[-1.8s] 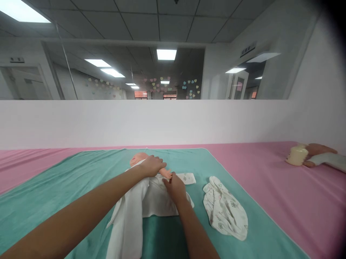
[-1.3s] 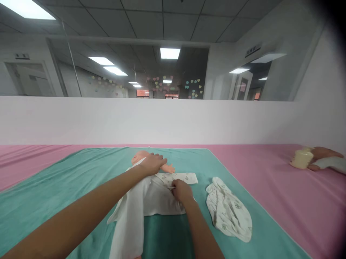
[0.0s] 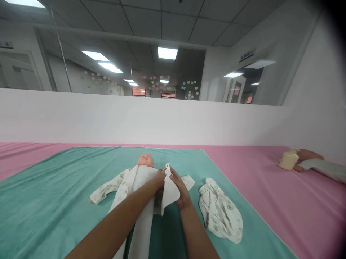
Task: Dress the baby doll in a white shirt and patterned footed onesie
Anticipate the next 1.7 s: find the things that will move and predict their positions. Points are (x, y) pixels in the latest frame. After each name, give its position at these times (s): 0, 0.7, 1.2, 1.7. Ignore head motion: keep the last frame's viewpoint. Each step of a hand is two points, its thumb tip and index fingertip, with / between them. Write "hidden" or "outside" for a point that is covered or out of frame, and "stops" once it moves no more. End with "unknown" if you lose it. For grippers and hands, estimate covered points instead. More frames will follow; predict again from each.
white baby shirt: (165, 187) (157, 186) (144, 184) (144, 189)
right hand: (171, 175)/(168, 166) (162, 187)/(158, 170) (148, 199)/(142, 181) (154, 190)/(149, 184)

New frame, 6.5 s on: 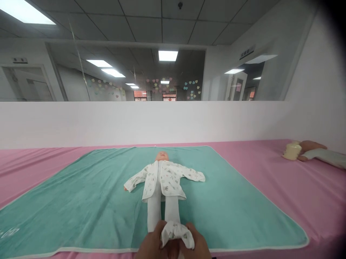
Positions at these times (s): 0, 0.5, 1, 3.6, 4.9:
patterned baby pants: (177, 234) (176, 228) (178, 227) (156, 197) (154, 216)
left hand: (173, 238)/(172, 233) (166, 222)/(170, 216) (170, 215)/(173, 208) (155, 207)/(155, 196) (147, 189)/(152, 187)
right hand: (178, 235)/(178, 236) (181, 233)/(183, 223) (184, 220)/(183, 217) (156, 182)/(147, 192) (159, 193)/(150, 197)

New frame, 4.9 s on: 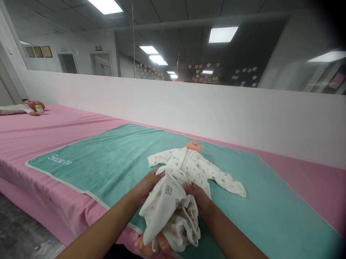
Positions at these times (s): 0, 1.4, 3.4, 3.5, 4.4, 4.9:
baby doll: (184, 173) (186, 168) (183, 170) (184, 170) (188, 169) (193, 169)
white baby shirt: (189, 164) (189, 164) (189, 164) (189, 164) (192, 158) (198, 158)
patterned baby pants: (170, 209) hidden (157, 205) (157, 204) (177, 219) (177, 219)

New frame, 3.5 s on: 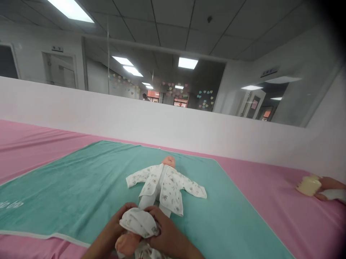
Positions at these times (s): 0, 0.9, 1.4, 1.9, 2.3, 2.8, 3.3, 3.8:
baby doll: (161, 187) (165, 185) (169, 184) stops
white baby shirt: (164, 183) (168, 175) (173, 174) stops
patterned baby pants: (139, 224) (156, 233) (156, 233) (176, 244) (173, 240) (169, 230) (171, 228) (167, 222)
left hand: (134, 227)/(140, 213) (162, 188)/(158, 181) (164, 197)/(163, 190) (172, 237)/(171, 245) (172, 213)/(168, 221) (164, 211)/(171, 207) (160, 201)/(164, 195) (163, 189)/(161, 183)
right hand: (149, 243)/(143, 218) (176, 186)/(179, 180) (184, 190)/(183, 187) (174, 214)/(174, 219) unknown

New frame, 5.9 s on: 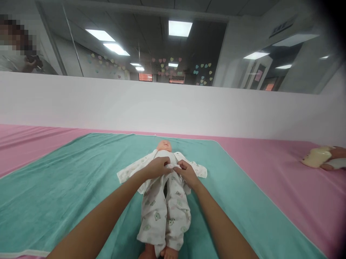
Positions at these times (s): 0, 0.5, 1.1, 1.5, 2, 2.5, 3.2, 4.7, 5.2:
patterned baby pants: (165, 204) (166, 200) (166, 201) (165, 195) (165, 193) (168, 192) (166, 194) stops
left hand: (173, 169)/(166, 169) (169, 159)/(164, 161) (157, 168)/(154, 169) (154, 155)/(152, 158) (158, 155)/(158, 155) (156, 155)/(158, 155) (152, 168)/(150, 169) (159, 160)/(158, 164) (153, 157)/(154, 160)
right hand: (176, 168)/(179, 169) (180, 168)/(185, 171) (177, 168)/(177, 168) (173, 156)/(174, 162) (171, 160)/(174, 163) (171, 153)/(174, 157) (174, 171)/(171, 168) (178, 160)/(179, 165) (178, 161)/(179, 164)

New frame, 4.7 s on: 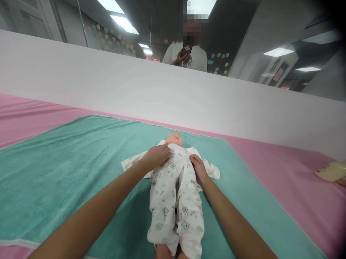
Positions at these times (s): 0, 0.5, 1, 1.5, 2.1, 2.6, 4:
white baby shirt: (174, 151) (174, 151) (174, 151) (174, 151) (174, 151) (174, 151) (172, 158)
patterned baby pants: (176, 194) (175, 194) (175, 189) (176, 187) (173, 201) (175, 198) (171, 214)
left hand: (170, 154)/(168, 158) (163, 150)/(164, 153) (155, 227)/(154, 231) (161, 249)/(166, 225) outside outside (145, 168)/(143, 169)
right hand: (191, 156)/(190, 161) (190, 157)/(190, 161) (182, 230)/(190, 227) (177, 253)/(175, 257) outside outside (211, 179)/(206, 178)

